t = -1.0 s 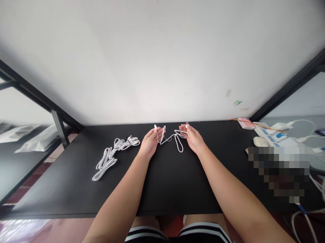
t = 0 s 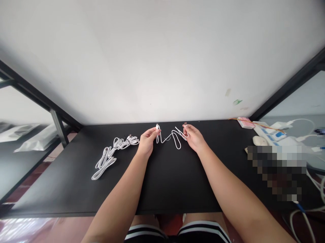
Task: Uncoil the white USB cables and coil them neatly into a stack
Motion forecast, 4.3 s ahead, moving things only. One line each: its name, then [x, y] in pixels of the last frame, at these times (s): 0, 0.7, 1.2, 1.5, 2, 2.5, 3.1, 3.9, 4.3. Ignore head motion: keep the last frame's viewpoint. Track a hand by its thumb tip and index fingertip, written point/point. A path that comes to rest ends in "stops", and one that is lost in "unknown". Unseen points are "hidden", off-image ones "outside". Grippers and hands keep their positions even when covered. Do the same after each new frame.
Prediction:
white USB cable: [172, 135] [171, 134] [173, 130] [171, 128] [171, 128] [173, 136] [174, 138] [171, 136] [170, 135]
left hand: [158, 130]/[157, 129] [158, 130]/[157, 129] [162, 132]/[161, 132] [163, 133]/[161, 133] [162, 132]/[160, 133] [155, 129]/[154, 130] [164, 144]/[156, 133] [150, 135]/[149, 135] [151, 128]/[151, 131]
right hand: [185, 127]/[185, 127] [183, 128]/[183, 127] [183, 131]/[183, 126] [182, 132]/[183, 128] [182, 132]/[183, 128] [189, 126]/[187, 124] [182, 139]/[182, 131] [190, 131]/[190, 132] [191, 133]/[188, 130]

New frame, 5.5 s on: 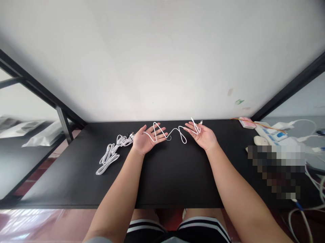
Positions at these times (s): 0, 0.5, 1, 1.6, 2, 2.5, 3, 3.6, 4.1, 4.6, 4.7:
white USB cable: [175, 130] [174, 130] [172, 129] [171, 129] [172, 131] [175, 135] [173, 138] [174, 138] [173, 134] [171, 138] [170, 139]
left hand: [148, 125]/[160, 124] [144, 124]/[159, 124] [140, 125]/[153, 124] [139, 125]/[152, 124] [141, 125]/[154, 124] [150, 125]/[164, 128] [153, 126]/[167, 129] [175, 138]/[175, 131] [173, 138]/[171, 130] [168, 131]/[166, 135] [168, 130]/[168, 132]
right hand: [197, 124]/[191, 123] [197, 126]/[189, 125] [195, 127]/[188, 125] [195, 127]/[189, 125] [194, 128]/[187, 125] [191, 129]/[184, 127] [184, 131]/[177, 129] [181, 132]/[176, 128] [186, 128]/[182, 126] [182, 130]/[176, 130] [180, 131]/[174, 131]

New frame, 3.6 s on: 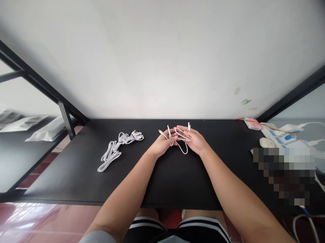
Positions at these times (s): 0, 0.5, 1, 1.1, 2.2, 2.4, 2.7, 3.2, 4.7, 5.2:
left hand: [178, 137]/[178, 130] [175, 137]/[173, 129] [170, 130]/[169, 134] [170, 129]/[170, 131] [175, 131]/[171, 137] [178, 136]/[170, 139] [179, 137]/[173, 141] [175, 135]/[174, 130] [174, 133]/[167, 137] [173, 131]/[167, 136]
right hand: [184, 131]/[179, 127] [189, 127]/[185, 125] [185, 129]/[179, 129] [183, 131]/[177, 130] [188, 126]/[181, 127] [187, 127]/[180, 128] [189, 125]/[182, 126] [185, 127]/[179, 129] [178, 132]/[175, 137] [177, 134]/[175, 140]

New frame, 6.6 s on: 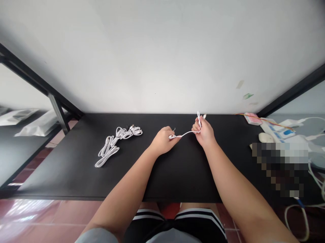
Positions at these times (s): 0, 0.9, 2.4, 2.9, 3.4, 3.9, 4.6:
white USB cable: [186, 132] [170, 132] [150, 124] [154, 124] [162, 125] [170, 126] [175, 128]
left hand: [181, 137]/[170, 142] [179, 130]/[177, 127] [161, 119]/[154, 125] [163, 120]/[158, 128] unknown
right hand: [200, 115]/[197, 121] [172, 136]/[169, 138] [175, 133]/[174, 130] [177, 130]/[176, 133] [177, 129]/[179, 130] [176, 131]/[179, 130] [175, 131]/[182, 129]

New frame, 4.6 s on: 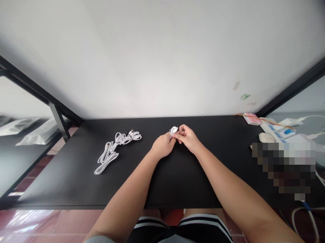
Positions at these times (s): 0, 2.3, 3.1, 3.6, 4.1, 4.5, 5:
left hand: [175, 137]/[175, 141] [170, 128]/[172, 140] [169, 131]/[172, 129] [168, 134]/[170, 131] [169, 135]/[168, 134] [168, 134]/[169, 133] [170, 132]/[171, 131]
right hand: [173, 135]/[180, 132] [171, 135]/[173, 137] stops

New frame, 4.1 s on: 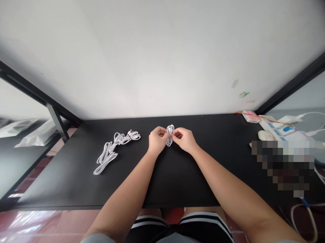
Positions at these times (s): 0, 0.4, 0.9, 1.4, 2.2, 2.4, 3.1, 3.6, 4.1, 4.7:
left hand: [168, 134]/[167, 133] [167, 133]/[167, 132] [169, 131]/[170, 130] [170, 133]/[170, 133] [169, 130]/[169, 131] [169, 129]/[168, 131] [169, 130]/[167, 130] [170, 130]/[174, 132] [175, 130]/[176, 135] [171, 130]/[174, 132]

